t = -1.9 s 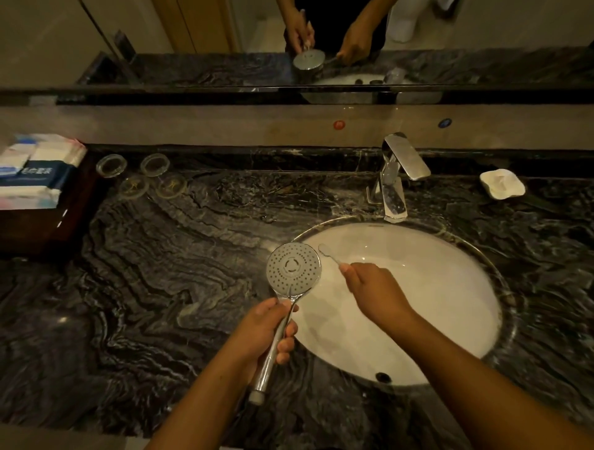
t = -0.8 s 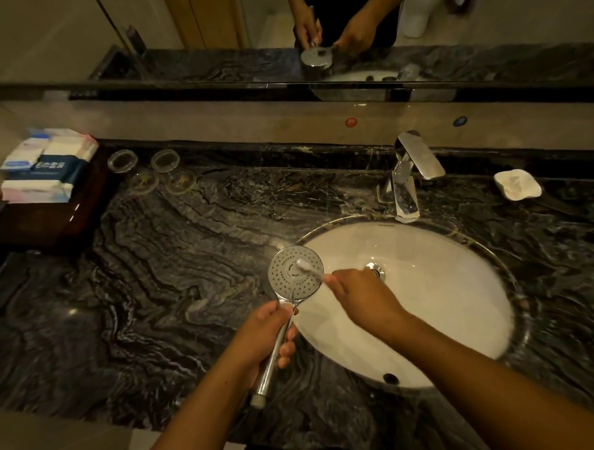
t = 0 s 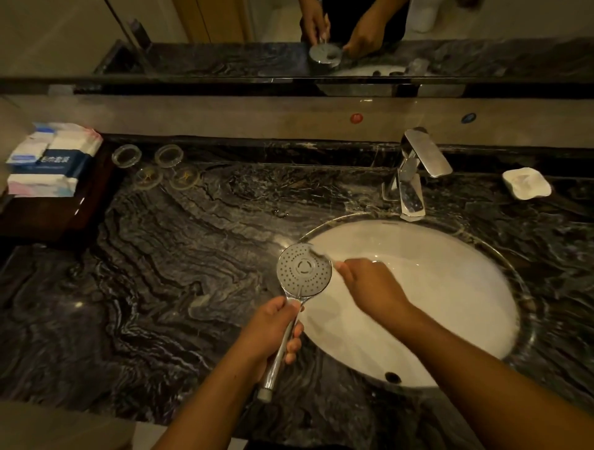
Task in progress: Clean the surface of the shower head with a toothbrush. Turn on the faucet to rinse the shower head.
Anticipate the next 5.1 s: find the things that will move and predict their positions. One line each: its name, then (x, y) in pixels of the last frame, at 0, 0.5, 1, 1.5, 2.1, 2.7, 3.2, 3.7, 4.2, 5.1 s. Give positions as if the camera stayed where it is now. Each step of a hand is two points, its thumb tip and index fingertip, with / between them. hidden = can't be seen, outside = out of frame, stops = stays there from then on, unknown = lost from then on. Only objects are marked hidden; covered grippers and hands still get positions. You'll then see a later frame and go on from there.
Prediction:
chrome shower head: (296, 301) (298, 300) (252, 305) (218, 302) (212, 304) (221, 298) (235, 286) (353, 269) (396, 260) (397, 262)
toothbrush: (346, 270) (353, 259) (296, 260) (267, 277) (257, 272) (260, 274) stops
chrome faucet lever: (428, 152) (428, 152) (428, 152) (428, 152) (428, 152) (428, 152) (428, 152) (428, 152) (428, 152) (416, 144)
left hand: (299, 302)/(303, 311) (302, 301)/(305, 311) (258, 303)/(262, 311) (225, 301)/(228, 307) (219, 303)/(221, 309) (228, 298)/(233, 302) (242, 286)/(246, 292) (359, 268)/(366, 274) (401, 261)/(409, 268) (402, 262)/(408, 270)
right hand: (332, 261)/(345, 286) (343, 249)/(353, 274) (300, 257)/(290, 275) (261, 274)/(261, 284) (258, 268)/(260, 272) (259, 268)/(266, 271) (271, 248)/(267, 259) (369, 249)/(367, 251) (434, 209)/(429, 211) (407, 153)/(421, 122)

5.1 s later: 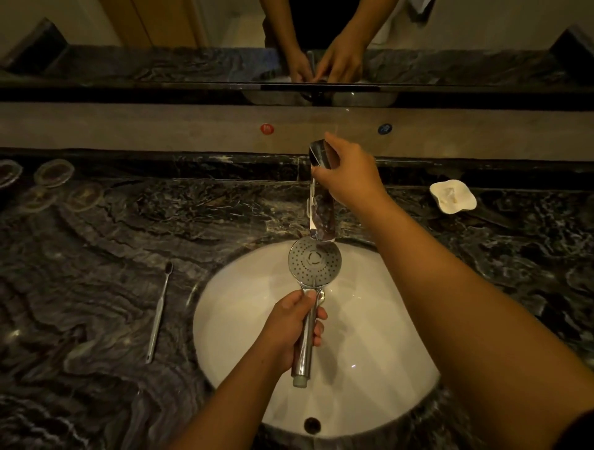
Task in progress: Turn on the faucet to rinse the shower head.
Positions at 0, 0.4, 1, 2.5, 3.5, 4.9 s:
chrome shower head: (311, 291) (313, 288) (314, 289) (315, 282) (322, 280) (314, 298)
left hand: (315, 292)/(324, 300) (317, 289)/(325, 296) (318, 288)/(327, 297) (319, 290)/(326, 290) (315, 284)/(325, 284) (307, 298)/(316, 301)
right hand: (312, 169)/(329, 134) (308, 162)/(323, 133) (338, 138)/(335, 142) (331, 245)/(322, 245) (345, 242)/(332, 243) (340, 265)/(324, 267)

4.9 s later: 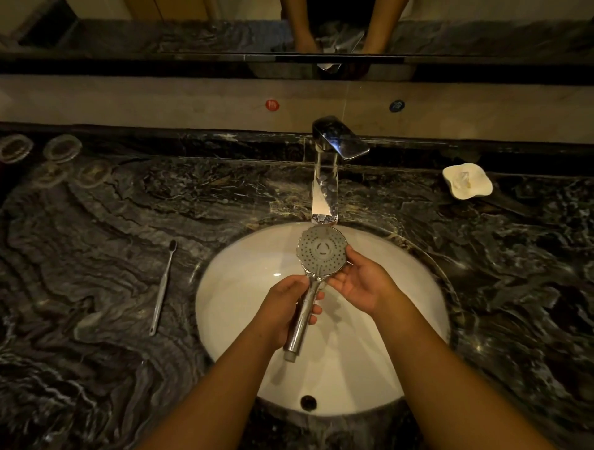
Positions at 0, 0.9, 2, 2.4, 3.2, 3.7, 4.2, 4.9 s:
chrome shower head: (315, 281) (317, 277) (319, 272) (313, 280) (307, 292) (296, 292) (276, 290) outside
left hand: (308, 281)/(317, 284) (311, 280)/(320, 283) (313, 277)/(322, 279) (306, 284)/(316, 286) (302, 295)/(311, 292) (296, 297)/(298, 293) (275, 297)/(277, 287) outside
right hand: (343, 249)/(327, 250) (363, 227)/(354, 230) (352, 155)/(343, 168) (357, 216)/(346, 230) (332, 267)/(320, 263) (321, 268)/(307, 263) (301, 261)/(287, 252) outside

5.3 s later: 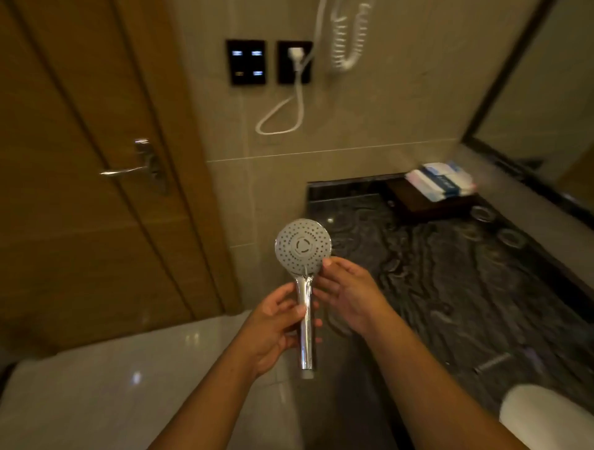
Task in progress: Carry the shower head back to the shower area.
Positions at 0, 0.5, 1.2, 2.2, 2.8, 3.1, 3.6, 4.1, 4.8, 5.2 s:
chrome shower head: (304, 281) (151, 393) hidden hidden hidden hidden hidden outside outside outside
left hand: (308, 310)/(310, 286) (169, 421)/(166, 390) unknown
right hand: (322, 262)/(315, 263) (158, 386)/(155, 395) unknown

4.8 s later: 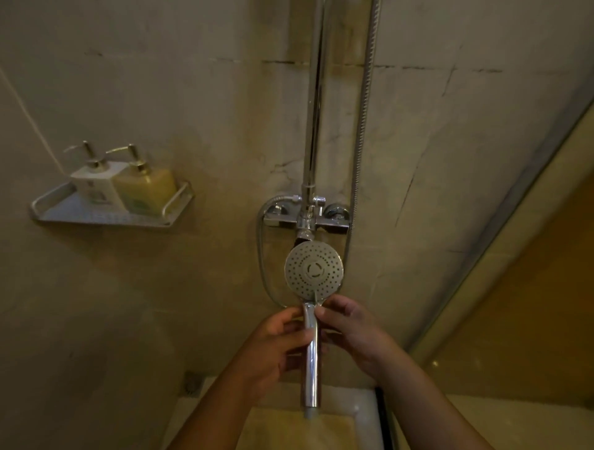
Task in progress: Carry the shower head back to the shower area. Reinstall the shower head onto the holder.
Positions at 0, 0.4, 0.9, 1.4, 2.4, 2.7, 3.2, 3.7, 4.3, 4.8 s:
chrome shower head: (311, 308) (317, 264) (398, 121) outside outside outside outside (384, 25) (339, 92) (324, 129)
metal shower hose: (349, 237) (349, 237) (349, 237) (349, 237) (352, 169) (360, 186) (335, 260) (314, 301) (313, 352) (306, 370)
left hand: (318, 335)/(322, 314) (318, 287)/(325, 269) (404, 184)/(402, 139) (417, 67)/(412, 51) outside (436, 5)/(438, 23) (404, 111)/(414, 128) (352, 166)/(368, 181) (333, 222)/(340, 246) (331, 242)/(330, 265)
right hand: (314, 311)/(312, 311) (316, 274)/(311, 267) (394, 133)/(387, 133) (421, 2)/(410, 14) outside outside outside (366, 49)/(358, 54) (313, 120)/(320, 121) (331, 136)/(301, 156)

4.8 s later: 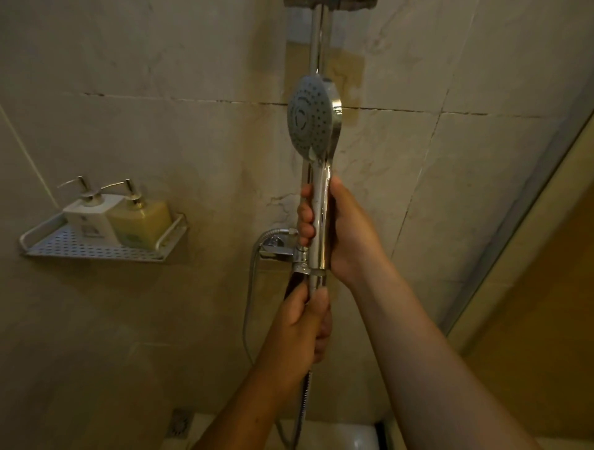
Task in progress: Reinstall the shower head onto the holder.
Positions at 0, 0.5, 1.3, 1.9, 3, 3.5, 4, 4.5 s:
chrome shower head: (321, 171) (317, 174) (331, 168) (310, 177) (303, 185) (305, 183) (301, 191) (302, 182)
metal shower hose: (303, 413) (307, 403) (299, 400) (297, 403) (295, 406) (293, 416) (298, 417) (291, 413)
left hand: (330, 286)/(328, 308) (326, 295)/(324, 311) (324, 287)/(324, 306) (314, 294)/(316, 307) (317, 295)/(314, 314) (312, 301)/(314, 321) (315, 310)/(315, 326) (310, 296)/(306, 317)
right hand: (328, 177)/(298, 196) (310, 186)/(298, 194) (305, 185)/(309, 194) (289, 193)/(288, 189) (305, 191)/(270, 197) (284, 196)/(285, 200) (304, 190)/(285, 199) (288, 194)/(283, 191)

